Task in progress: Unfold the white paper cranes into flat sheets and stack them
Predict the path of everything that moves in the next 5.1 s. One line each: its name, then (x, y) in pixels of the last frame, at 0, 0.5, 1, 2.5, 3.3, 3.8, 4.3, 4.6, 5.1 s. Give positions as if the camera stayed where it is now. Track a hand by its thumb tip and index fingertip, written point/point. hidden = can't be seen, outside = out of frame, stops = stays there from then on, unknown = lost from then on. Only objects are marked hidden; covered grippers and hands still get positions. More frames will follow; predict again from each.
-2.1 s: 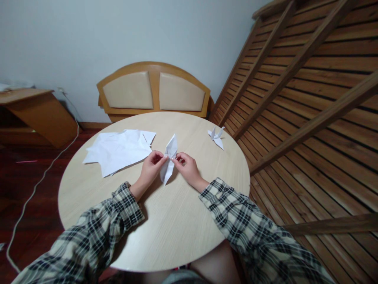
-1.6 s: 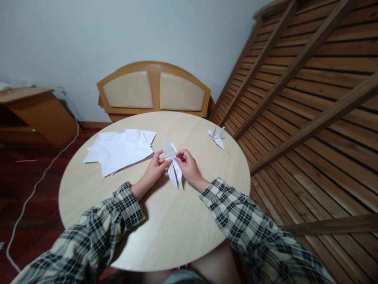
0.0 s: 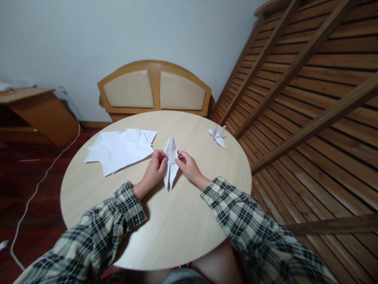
white paper crane: (171, 161) (173, 160) (172, 160) (170, 154) (170, 157) (168, 158) (173, 154) (174, 152) (171, 158)
left hand: (166, 159)/(165, 156) (174, 164)/(170, 155) (165, 157)/(165, 153) (171, 159)/(174, 155) (169, 157)/(173, 158) (167, 156)/(165, 152) (170, 161)/(164, 144) (167, 157)/(168, 150) (166, 155)/(163, 156)

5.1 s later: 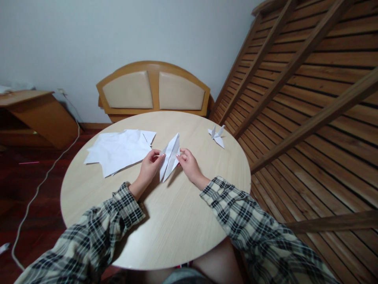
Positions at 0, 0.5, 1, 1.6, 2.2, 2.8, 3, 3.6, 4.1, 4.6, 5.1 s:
white paper crane: (171, 158) (168, 159) (168, 160) (165, 164) (164, 163) (165, 161) (165, 162) (170, 169) (174, 167) (172, 162) (169, 165)
left hand: (165, 155)/(163, 156) (162, 155)/(158, 159) (163, 155)/(161, 159) (164, 159)/(163, 160) (164, 158)/(160, 160) (165, 159)/(162, 160) (167, 161)/(163, 161) (170, 162)/(168, 155) (172, 164)/(170, 157) (165, 158)/(162, 157) (162, 155)/(158, 155)
right hand: (175, 155)/(176, 152) (172, 159)/(171, 152) (171, 162)/(172, 159) (173, 162)/(169, 153) (177, 164)/(175, 144) (177, 158)/(176, 144) (179, 156)/(177, 145) (179, 157)/(174, 155) (180, 160)/(172, 154) (179, 156)/(175, 156) (174, 162)/(171, 164)

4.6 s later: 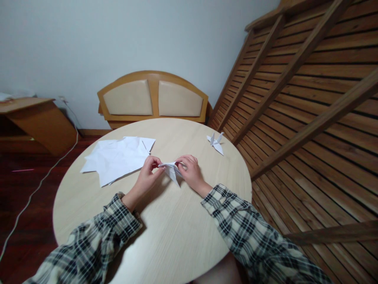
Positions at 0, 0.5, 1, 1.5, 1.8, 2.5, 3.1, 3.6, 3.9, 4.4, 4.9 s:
white paper crane: (171, 170) (168, 174) (164, 176) (164, 177) (165, 181) (169, 172) (164, 170) (166, 167) (167, 162) stops
left hand: (164, 167)/(161, 165) (161, 163)/(157, 164) (162, 163)/(160, 163) (162, 163)/(160, 162) (163, 164)/(163, 162) (167, 170)/(168, 164) (160, 163)/(160, 169) (154, 159)/(154, 168) (155, 158)/(155, 164) (153, 157)/(150, 167) (145, 153)/(145, 155)
right hand: (178, 164)/(174, 164) (173, 171)/(170, 172) (173, 170)/(169, 165) (170, 175)/(168, 164) (172, 174)/(166, 170) (177, 162)/(174, 165) (169, 173)/(173, 165) (178, 162)/(177, 166) (185, 156)/(183, 162) (174, 164)/(181, 152) (183, 157)/(181, 162)

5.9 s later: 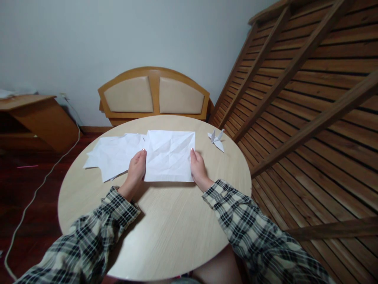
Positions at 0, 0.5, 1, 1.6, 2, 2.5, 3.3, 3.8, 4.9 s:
white paper crane: (169, 156) (155, 146) (140, 148) (120, 151) stops
white paper crane: (216, 140) (216, 140) (216, 140) (215, 141) (215, 140) (212, 142) (169, 156) (166, 156) (169, 168)
left hand: (147, 151)/(147, 159) (129, 147)/(130, 157) unknown
right hand: (191, 149)/(187, 156) (196, 145)/(194, 158) (216, 148)/(221, 140) (216, 149)/(218, 151) (220, 150)/(218, 152) (208, 150)/(214, 145) (172, 167)/(170, 166) (180, 160)/(179, 154) (176, 161)/(174, 159)

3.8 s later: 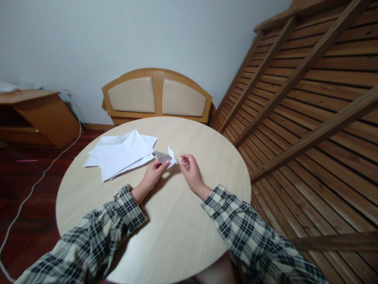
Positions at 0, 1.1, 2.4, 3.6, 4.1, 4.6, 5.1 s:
white paper crane: (167, 159) (169, 171) (166, 164) (174, 171) (178, 168) (183, 164) (179, 163)
left hand: (169, 162)/(170, 165) (168, 163)/(168, 154) (166, 159)/(166, 166) (172, 164)/(170, 171) (176, 169)/(175, 170) (176, 170)/(173, 165) (174, 168)/(170, 171)
right hand: (180, 163)/(180, 157) (176, 164)/(175, 162) (176, 166)/(176, 165) (176, 165)/(174, 165) (180, 160)/(180, 164) (182, 158)/(182, 162) (179, 163)/(181, 158)

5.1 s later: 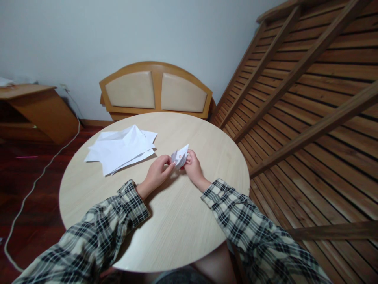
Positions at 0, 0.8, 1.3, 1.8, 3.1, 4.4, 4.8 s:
white paper crane: (180, 158) (169, 156) (169, 159) (169, 158) (172, 159) (174, 161) (174, 161)
left hand: (174, 164)/(171, 166) (165, 155)/(164, 158) (162, 153)/(159, 155) (166, 157)/(155, 146) (170, 158)/(170, 159) (173, 161)/(170, 158) (173, 162)/(173, 159)
right hand: (179, 158)/(181, 154) (180, 158)/(179, 160) (175, 167)/(175, 167) (174, 163)/(174, 159) (174, 161)/(178, 156) (179, 160)/(179, 155) (178, 160)/(178, 154)

